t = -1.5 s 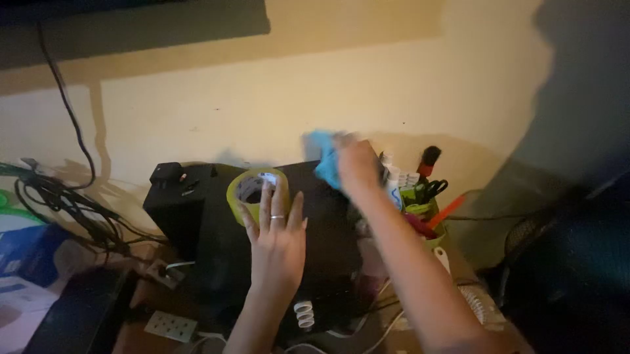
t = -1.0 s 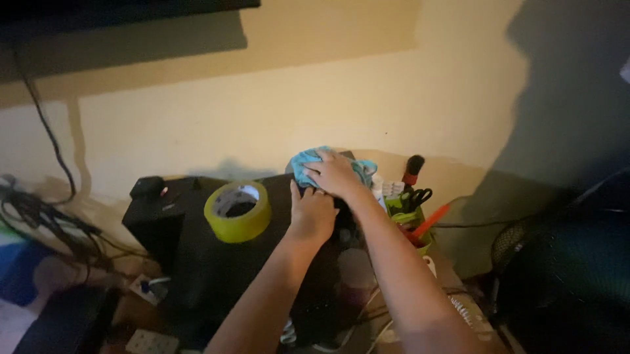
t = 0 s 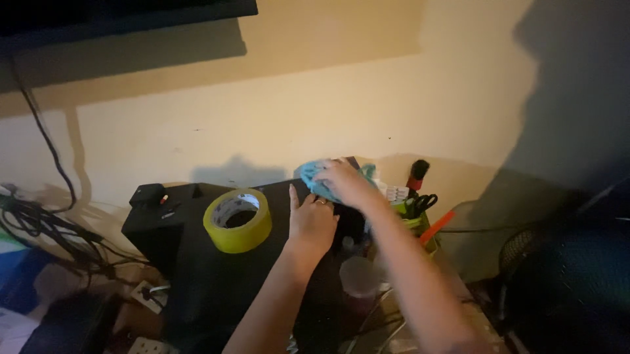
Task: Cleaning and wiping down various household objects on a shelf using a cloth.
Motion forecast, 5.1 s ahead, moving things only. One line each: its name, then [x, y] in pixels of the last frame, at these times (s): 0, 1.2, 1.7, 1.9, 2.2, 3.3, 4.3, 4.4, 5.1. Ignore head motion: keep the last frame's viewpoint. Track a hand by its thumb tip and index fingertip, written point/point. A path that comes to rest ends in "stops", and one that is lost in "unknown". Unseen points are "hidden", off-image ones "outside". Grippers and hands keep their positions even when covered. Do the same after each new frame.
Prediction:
blue cleaning cloth: [321, 177] [327, 176] [360, 167] [317, 172] [333, 175] [339, 206] [319, 244] [343, 272] [375, 281]
left hand: [336, 220]/[328, 208] [337, 221]/[327, 205] [333, 217]/[324, 198] [334, 218]/[323, 199] [332, 216]/[322, 198] [341, 160]/[314, 166] [326, 182]/[318, 166] [316, 209]/[310, 188] [235, 235]/[228, 211]
right hand: [327, 178]/[317, 175] [329, 177]/[322, 171] [362, 158]/[355, 154] [315, 180]/[305, 169] [342, 173]/[332, 168] [350, 206]/[338, 196] [326, 251]/[323, 228] [347, 267]/[346, 246] [386, 272]/[383, 255]

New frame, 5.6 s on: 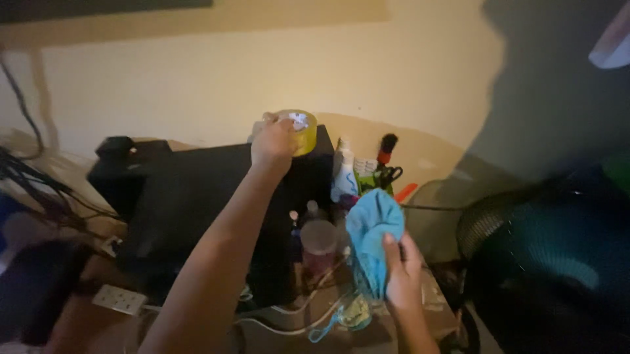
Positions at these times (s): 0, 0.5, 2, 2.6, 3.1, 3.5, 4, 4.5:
blue cleaning cloth: [372, 241] [435, 266] [411, 345] [390, 309] [366, 330] outside outside outside
small bunch of hair clips: [376, 266] [376, 266] [365, 262] [378, 257] [335, 277] [190, 353] outside outside
left hand: [295, 140]/[292, 128] [332, 160]/[320, 124] [365, 249]/[357, 245] [371, 247]/[368, 248] [316, 284]/[327, 288] outside [50, 352]/outside [85, 341]/[67, 353]
right hand: [389, 237]/[381, 232] [463, 250]/[446, 242] [397, 318]/[403, 311] [387, 282]/[393, 253] [343, 301]/[338, 295] outside/[179, 345] outside outside

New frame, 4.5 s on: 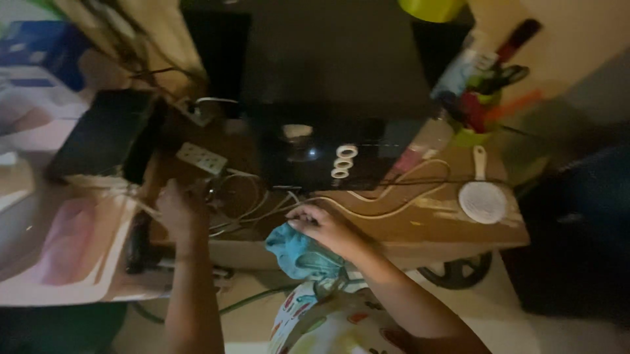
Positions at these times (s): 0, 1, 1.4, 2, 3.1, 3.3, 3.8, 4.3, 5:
blue cleaning cloth: [301, 255] [498, 234] [499, 230] [498, 223] [439, 228] [467, 210] [447, 209] [493, 206] [483, 187]
white hairbrush: [482, 197] [482, 197] [487, 185] [457, 228] [207, 213] [211, 206] [215, 198] stops
left hand: [198, 182]/[184, 189] [446, 206]/[445, 196] [458, 191]/[454, 202] [423, 214]/[420, 224] [210, 221]/[189, 218] [245, 216]/[227, 209] [389, 207]/[393, 191] [390, 192]/[396, 178] [411, 201]/[415, 184]
right hand: [292, 225]/[289, 219] [511, 208]/[508, 195] [513, 198]/[501, 192] [497, 203]/[478, 198] [450, 206]/[434, 203] [499, 200]/[503, 196] [428, 215]/[442, 193] [492, 204]/[512, 196] [480, 189]/[488, 186]

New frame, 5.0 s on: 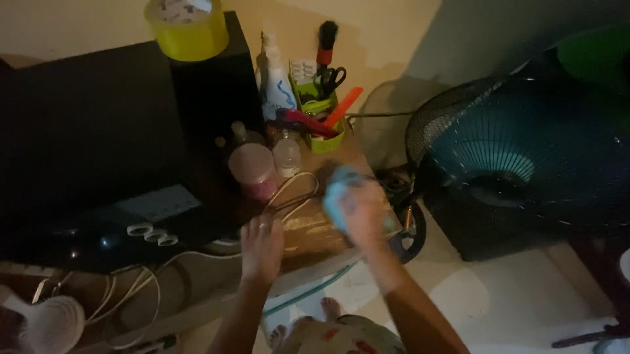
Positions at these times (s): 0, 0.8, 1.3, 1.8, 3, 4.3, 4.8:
blue cleaning cloth: [344, 197] [305, 179] [313, 180] [311, 183] [319, 195] [326, 188] [313, 203]
left hand: [279, 236]/[276, 218] [313, 224]/[303, 217] [310, 224]/[304, 222] [311, 223]/[304, 219] [278, 245]/[273, 236] [268, 265]/[269, 253] [265, 269]/[268, 256]
right hand: [341, 200]/[347, 193] [296, 191]/[301, 180] [316, 172]/[317, 169] [329, 164]/[328, 164] [299, 204]/[301, 200] [331, 189]/[324, 183] [321, 193]/[317, 187]

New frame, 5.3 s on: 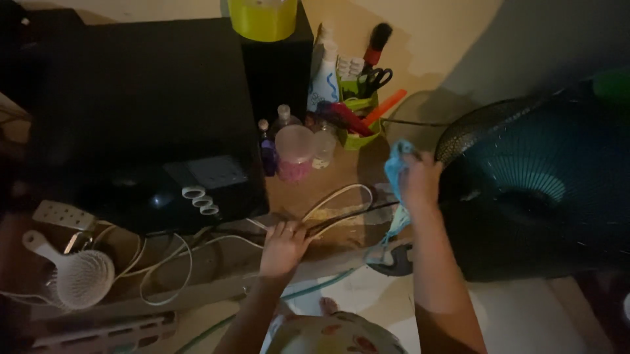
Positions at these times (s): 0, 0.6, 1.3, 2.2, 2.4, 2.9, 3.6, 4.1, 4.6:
blue cleaning cloth: [399, 175] [363, 189] [323, 184] [325, 198] [323, 196] [331, 179] [319, 199] [354, 182] [380, 199]
clear jar with pink contents: [294, 152] [296, 145] [317, 201] [319, 211] [320, 209] [331, 199] [319, 214] [325, 178] [348, 170]
left hand: [311, 239]/[303, 229] [317, 153]/[286, 129] [347, 209]/[296, 174] [341, 218]/[327, 186] [352, 216]/[320, 177] [351, 214]/[305, 173] [347, 210]/[335, 191] [347, 201]/[306, 153] [381, 200]/[323, 146]
right hand: [403, 167]/[400, 155] [367, 193]/[363, 181] [325, 191]/[323, 177] [325, 201]/[320, 180] [328, 194]/[322, 178] [329, 167]/[332, 166] [323, 200]/[321, 186] [355, 157]/[347, 138] [363, 163]/[354, 151]

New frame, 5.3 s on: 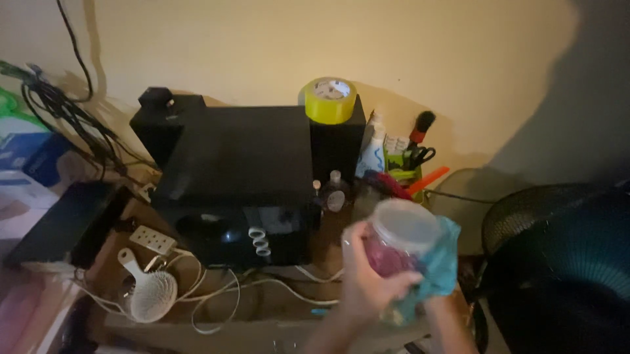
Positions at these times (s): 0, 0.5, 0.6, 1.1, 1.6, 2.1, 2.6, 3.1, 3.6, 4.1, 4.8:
blue cleaning cloth: [438, 264] [405, 215] [394, 211] [395, 272] [404, 280] [438, 285] [441, 290] [397, 264] [389, 270] [393, 275] [409, 251]
clear jar with pink contents: [400, 242] [419, 261] [418, 253] [270, 104] [281, 105] stops
small clear plastic container: [364, 206] [364, 206] [364, 206] [364, 206] [364, 206] [364, 206] [377, 216] [403, 260] [402, 269] [413, 272] [456, 269]
left hand: [418, 279]/[370, 222] [428, 306]/[379, 233] [424, 300]/[376, 229] [296, 111]/[243, 67] [293, 107]/[253, 83] [367, 240]/[366, 228] [382, 229]/[356, 206] [403, 264]/[394, 249] [395, 291]/[386, 263] [398, 290]/[388, 261] [412, 315]/[404, 252]
right hand: [429, 307]/[417, 297] [393, 260]/[385, 258] [392, 261]/[384, 259] [417, 247]/[400, 245] [427, 256]/[411, 255] [460, 267]/[446, 259] [463, 280]/[443, 273] [401, 249]/[417, 229] [390, 250]/[399, 238] [401, 250]/[406, 234] [412, 261]/[400, 250]

